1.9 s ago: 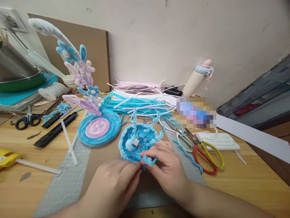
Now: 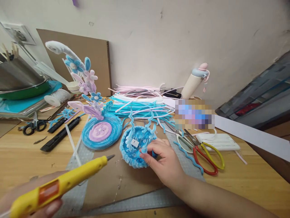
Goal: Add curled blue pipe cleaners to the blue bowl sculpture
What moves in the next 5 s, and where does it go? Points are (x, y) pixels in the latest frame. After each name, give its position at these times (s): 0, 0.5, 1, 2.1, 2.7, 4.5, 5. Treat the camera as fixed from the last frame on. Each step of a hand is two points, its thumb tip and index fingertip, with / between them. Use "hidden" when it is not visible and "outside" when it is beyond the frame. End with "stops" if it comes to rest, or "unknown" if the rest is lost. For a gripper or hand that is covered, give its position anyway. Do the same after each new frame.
yellow hot glue gun: hidden hidden hidden (125, 172) (126, 173) hidden (118, 167)

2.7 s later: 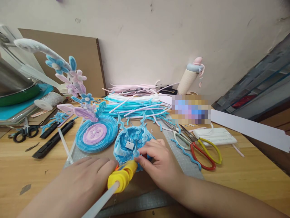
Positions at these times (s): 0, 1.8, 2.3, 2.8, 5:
yellow hot glue gun: (122, 176) hidden (117, 170) (123, 169) hidden

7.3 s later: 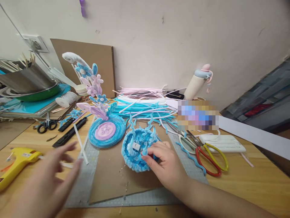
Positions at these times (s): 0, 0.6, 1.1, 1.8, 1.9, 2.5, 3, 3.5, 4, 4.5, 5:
blue pipe cleaner bowl sculpture: (139, 150) (142, 145) (141, 144) (140, 143) stops
curled blue pipe cleaner: (145, 151) (151, 150) (147, 156) (147, 160) (147, 160) (150, 154) (148, 148) (149, 147) (146, 144) stops
left hand: (77, 159)/(74, 144) (140, 159)/(127, 131) (138, 160)/(125, 134) (138, 158)/(125, 133) (138, 158)/(125, 133) (133, 159)/(140, 159) (137, 162)/(143, 164) (136, 162)/(142, 165) (135, 162)/(142, 162) (136, 161)/(145, 148) (136, 161)/(145, 147)
right hand: (142, 155)/(145, 160) (146, 153)/(146, 157) (145, 158)/(144, 158) (146, 159)/(146, 161) (146, 159)/(145, 161) (148, 155)/(149, 157) (147, 151)/(146, 152) (145, 151)/(144, 152) (143, 150)/(143, 150) (145, 148)/(143, 149) (148, 147)/(149, 148)

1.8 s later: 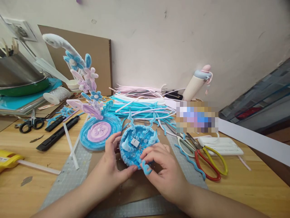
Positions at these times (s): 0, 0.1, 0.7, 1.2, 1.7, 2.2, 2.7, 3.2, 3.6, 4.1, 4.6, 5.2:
curled blue pipe cleaner: (146, 168) (146, 168) (150, 161) (147, 153) (148, 152) (145, 149) (145, 148) (144, 146) stops
left hand: (135, 163)/(121, 134) (135, 164)/(121, 135) (130, 165)/(138, 166) (133, 169)/(140, 171) (133, 169)/(140, 171) (132, 168)/(140, 168) (133, 168)/(143, 153) (133, 167)/(143, 152) (133, 166)/(142, 150) (131, 166)/(139, 150) (132, 167)/(141, 151) (132, 167)/(139, 149)
right hand: (144, 164)/(144, 168) (144, 165)/(143, 168) (146, 160)/(147, 163) (145, 155)/(144, 157) (143, 155)/(142, 156) (141, 154)/(141, 155) (143, 153)/(141, 153) (147, 152)/(147, 153) (152, 153)/(145, 150) (158, 159)/(145, 158) (155, 157)/(142, 151) (156, 156)/(149, 152)

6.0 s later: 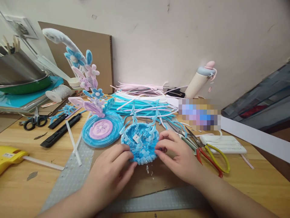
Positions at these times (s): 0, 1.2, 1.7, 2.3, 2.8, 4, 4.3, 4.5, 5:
blue pipe cleaner bowl sculpture: (140, 143) (141, 145) (145, 130) (141, 137) (145, 131) (138, 134) (140, 135) (146, 127) (152, 123)
small white round stand: hidden hidden (136, 151) (132, 147) (130, 145) hidden hidden (136, 144) (139, 151)
left hand: (132, 161)/(134, 161) (133, 165)/(138, 162) (119, 149)/(127, 143) (130, 155)/(131, 156) (126, 151)/(130, 148) (126, 142)/(124, 136) (129, 152)/(128, 138) (128, 156)/(132, 142) (129, 152)/(135, 155)
right hand: (158, 150)/(156, 153) (160, 158)/(156, 159) (164, 144)/(160, 147) (159, 152)/(156, 155) (160, 147)/(160, 148) (154, 150)/(149, 145) (156, 149)/(151, 149) (160, 143)/(158, 143) (165, 139)/(165, 140)

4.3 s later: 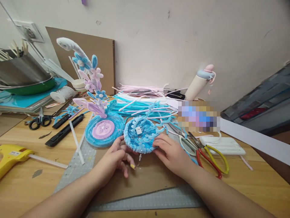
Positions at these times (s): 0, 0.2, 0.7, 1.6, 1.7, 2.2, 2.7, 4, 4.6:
blue pipe cleaner bowl sculpture: (141, 135) (147, 128) (152, 124) (153, 124) (153, 124) (146, 130) (142, 136) (140, 139) (140, 139)
small white round stand: hidden (137, 144) (140, 151) (150, 161) (148, 156) (134, 147) hidden hidden hidden
left hand: (130, 152)/(130, 138) (130, 155)/(133, 142) (131, 152)/(136, 155) (146, 170)/(147, 173) (140, 160)/(144, 165) (127, 149)/(132, 144) (129, 150)/(130, 145) (115, 149)/(117, 154) (114, 143)/(112, 142)
right hand: (156, 148)/(152, 149) (160, 143)/(158, 143) (165, 139)/(165, 140) (165, 140)/(165, 139) (165, 139)/(164, 139) (160, 147)/(159, 146) (158, 151)/(156, 152) (164, 182)/(161, 183) (167, 200)/(145, 187)

